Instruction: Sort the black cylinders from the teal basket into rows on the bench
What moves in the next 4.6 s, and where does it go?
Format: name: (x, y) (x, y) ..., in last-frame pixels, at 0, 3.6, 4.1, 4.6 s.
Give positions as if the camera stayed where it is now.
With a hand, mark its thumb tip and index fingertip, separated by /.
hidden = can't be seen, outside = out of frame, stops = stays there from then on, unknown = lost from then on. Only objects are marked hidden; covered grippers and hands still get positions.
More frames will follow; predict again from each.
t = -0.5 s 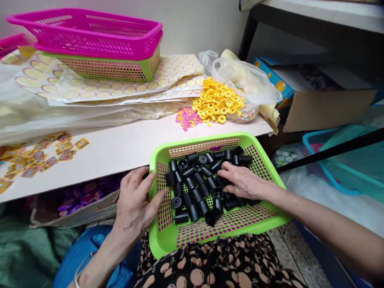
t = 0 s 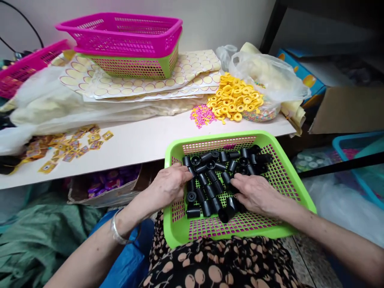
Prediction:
lime green basket of black cylinders: (231, 188) (229, 179) (310, 182) outside
right hand: (242, 194)/(236, 192) (295, 197)/(294, 191) outside outside

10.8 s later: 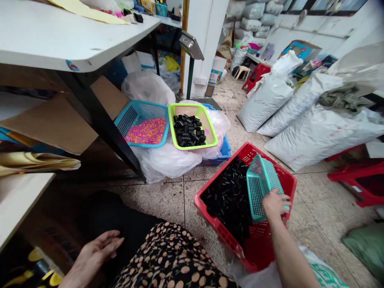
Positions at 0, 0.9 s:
teal plastic basket: (264, 187) (252, 182)
right hand: (263, 191)/(269, 186) (244, 192)/(259, 183)

